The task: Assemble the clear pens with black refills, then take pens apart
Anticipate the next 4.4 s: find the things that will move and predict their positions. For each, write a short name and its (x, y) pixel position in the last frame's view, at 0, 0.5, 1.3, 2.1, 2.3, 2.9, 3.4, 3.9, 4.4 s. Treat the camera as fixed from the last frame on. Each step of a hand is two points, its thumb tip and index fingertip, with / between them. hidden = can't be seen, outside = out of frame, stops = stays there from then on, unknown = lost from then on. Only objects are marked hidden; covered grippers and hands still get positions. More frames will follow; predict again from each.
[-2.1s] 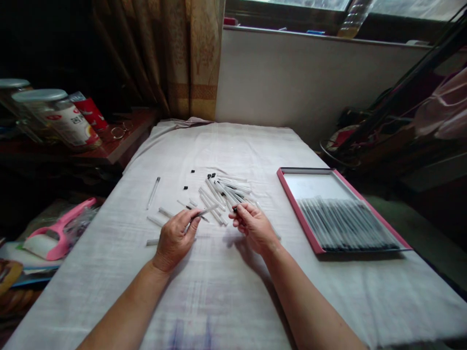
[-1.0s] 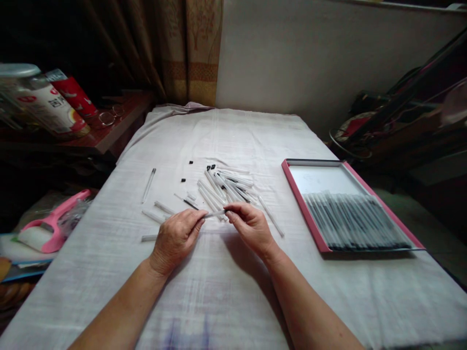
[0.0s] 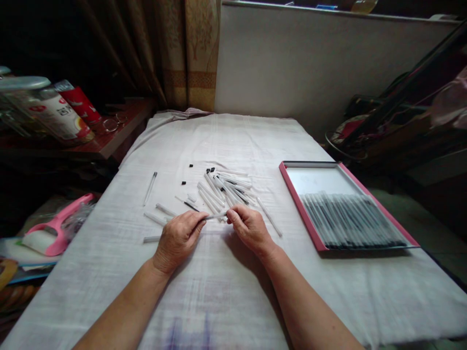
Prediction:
clear pen: (208, 218) (207, 217) (208, 218) (209, 205) (196, 210) (171, 207) (166, 210) (197, 220) (207, 225)
black pen end plug: (227, 217) (226, 213) (226, 217) (233, 207) (221, 216) (192, 219) hidden hidden hidden
clear pen cap: hidden hidden hidden hidden hidden hidden hidden (231, 202) (228, 212)
left hand: (204, 223)/(208, 216) (203, 223)/(208, 215) (204, 223)/(208, 216) (196, 209)/(199, 213) (186, 204)/(188, 205) (157, 193)/(160, 192) (170, 197)/(175, 198) (205, 225)/(209, 213) (210, 231)/(217, 223)
right hand: (228, 212)/(226, 220) (228, 216)/(224, 214) (228, 217)/(225, 218) (237, 207)/(234, 214) (224, 216)/(223, 225) (201, 203)/(200, 209) (193, 198)/(194, 196) (227, 205)/(228, 206) (225, 214)/(227, 217)

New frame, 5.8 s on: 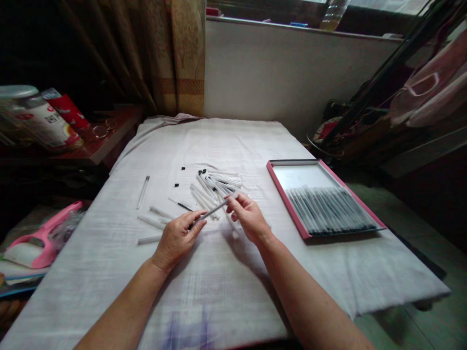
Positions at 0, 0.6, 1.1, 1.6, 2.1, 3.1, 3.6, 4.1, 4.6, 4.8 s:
clear pen: (212, 211) (331, 199) hidden hidden hidden hidden hidden hidden hidden hidden
clear pen barrel: hidden hidden hidden hidden hidden (176, 213) (190, 219) (178, 214) stops
black pen refill: (183, 206) (183, 206) (183, 206) (183, 206) (188, 206) (199, 205) (215, 198) (177, 214) hidden hidden
left hand: (205, 221)/(208, 213) (192, 215)/(195, 215) (168, 204)/(168, 197) (177, 192)/(175, 183) (201, 221)/(205, 209) (178, 216)/(177, 211) (193, 223)/(193, 217) (180, 215)/(185, 210) (177, 216)/(180, 209) (178, 215)/(180, 209)
right hand: (226, 197)/(225, 201) (317, 182)/(317, 179) (287, 178)/(284, 177) (226, 200)/(228, 199) (218, 216)/(215, 214) (204, 213)/(198, 212) (207, 206)/(208, 205) (203, 209)/(190, 201) (229, 195)/(225, 196) (228, 189)/(222, 188)

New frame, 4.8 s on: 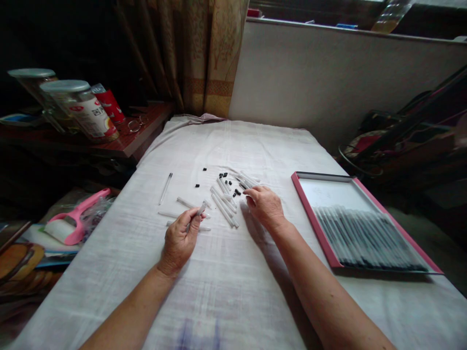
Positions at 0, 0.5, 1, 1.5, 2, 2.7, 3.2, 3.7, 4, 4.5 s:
clear pen barrel: (196, 216) (201, 216) (216, 225) (217, 226) (216, 226) (217, 227) (228, 228) (238, 222) stops
black pen end plug: (238, 193) (239, 194) (236, 221) (236, 222) (235, 222) (234, 224) (246, 225) (255, 222) stops
left hand: (199, 218)/(202, 211) (204, 221)/(207, 212) (215, 231)/(221, 221) (215, 232)/(222, 222) (215, 232)/(221, 222) (216, 234)/(222, 223) (229, 228)/(236, 221) (238, 225)/(243, 218) stops
right hand: (249, 197)/(242, 195) (240, 199)/(237, 197) (237, 224)/(232, 220) (237, 225)/(232, 222) (237, 226)/(231, 223) (236, 227)/(229, 226) (247, 217)/(247, 236) (256, 219)/(255, 230) (258, 224)/(254, 222) (256, 224)/(253, 218)

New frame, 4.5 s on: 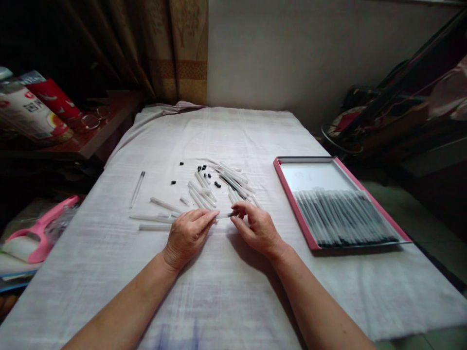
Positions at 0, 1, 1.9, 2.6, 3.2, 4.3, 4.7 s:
clear pen barrel: (215, 217) (214, 217) (192, 208) (172, 193) (187, 200) (211, 220) (213, 221)
black pen end plug: (233, 214) (230, 215) (213, 223) hidden hidden hidden hidden
clear pen cap: hidden hidden hidden hidden (217, 194) (225, 217) (225, 218)
left hand: (213, 221)/(220, 212) (213, 222)/(220, 214) (194, 205)/(197, 207) (170, 199)/(178, 202) (188, 204)/(192, 202) (209, 224)/(211, 217) (210, 226)/(211, 220)
right hand: (233, 218)/(230, 212) (232, 217)/(229, 218) (220, 224)/(217, 225) (226, 199)/(224, 200) (215, 197)/(213, 192) (225, 220)/(221, 216) (225, 221)/(222, 219)

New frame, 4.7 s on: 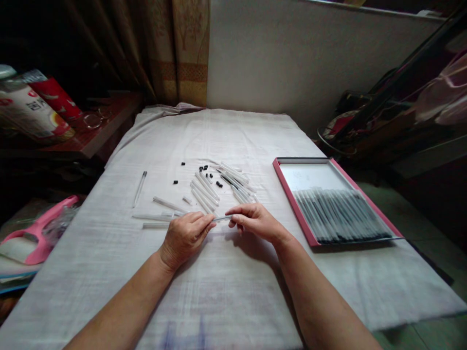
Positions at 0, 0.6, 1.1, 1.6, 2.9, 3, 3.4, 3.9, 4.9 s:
clear pen barrel: (217, 220) (249, 194) (341, 205) hidden hidden hidden hidden hidden hidden
clear pen barrel: hidden hidden hidden hidden (196, 213) (192, 213) (190, 205) (191, 206) (193, 209)
clear pen cap: (228, 217) (271, 182) (338, 183) hidden hidden hidden hidden hidden hidden
left hand: (214, 225)/(215, 219) (211, 218)/(215, 208) (207, 213)/(211, 206) (205, 212)/(210, 205) (204, 211)/(206, 215) (198, 207)/(202, 210) (192, 204)/(196, 206) (196, 207)/(200, 206) (198, 208)/(202, 208)
right hand: (229, 219)/(225, 217) (265, 182)/(259, 185) (334, 186)/(334, 185) (326, 182)/(325, 182) (208, 215)/(206, 215) (218, 201)/(216, 201) (241, 185)/(242, 185) (238, 187)/(242, 185) (245, 179)/(244, 180)

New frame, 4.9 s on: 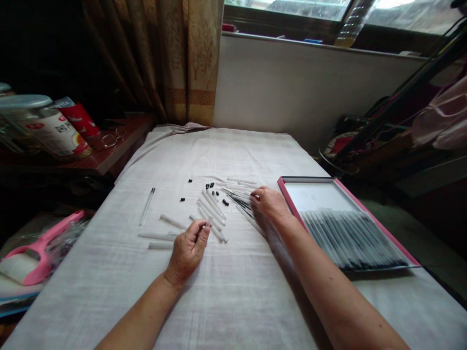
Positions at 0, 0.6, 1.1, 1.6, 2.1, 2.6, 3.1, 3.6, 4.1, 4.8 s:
clear pen barrel: (202, 228) (203, 231) (204, 234) (204, 232) (207, 233) (203, 226) (196, 228) (208, 231) (213, 234) (218, 237)
black pen refill: (244, 193) (244, 195) (253, 191) (235, 222) (231, 226) (200, 230) hidden hidden hidden hidden
black pen end plug: (225, 202) (225, 202) (225, 202) (225, 202) (225, 202) (226, 202) (226, 201) (235, 228) (236, 231) (232, 235)
left hand: (208, 228)/(210, 227) (210, 229)/(213, 225) (212, 233)/(216, 224) (212, 231)/(216, 222) (215, 235)/(218, 224) (207, 231)/(209, 221) (204, 228)/(207, 218) (213, 235)/(217, 223) (216, 238)/(221, 228) (219, 240)/(225, 230)
right hand: (252, 197)/(250, 198) (252, 199)/(251, 199) (255, 197)/(254, 197) (248, 224)/(247, 223) (247, 227)/(246, 228) (237, 186)/(218, 193) (227, 205)/(226, 203) (234, 234)/(232, 227) (236, 234)/(231, 230) (233, 237)/(229, 234)

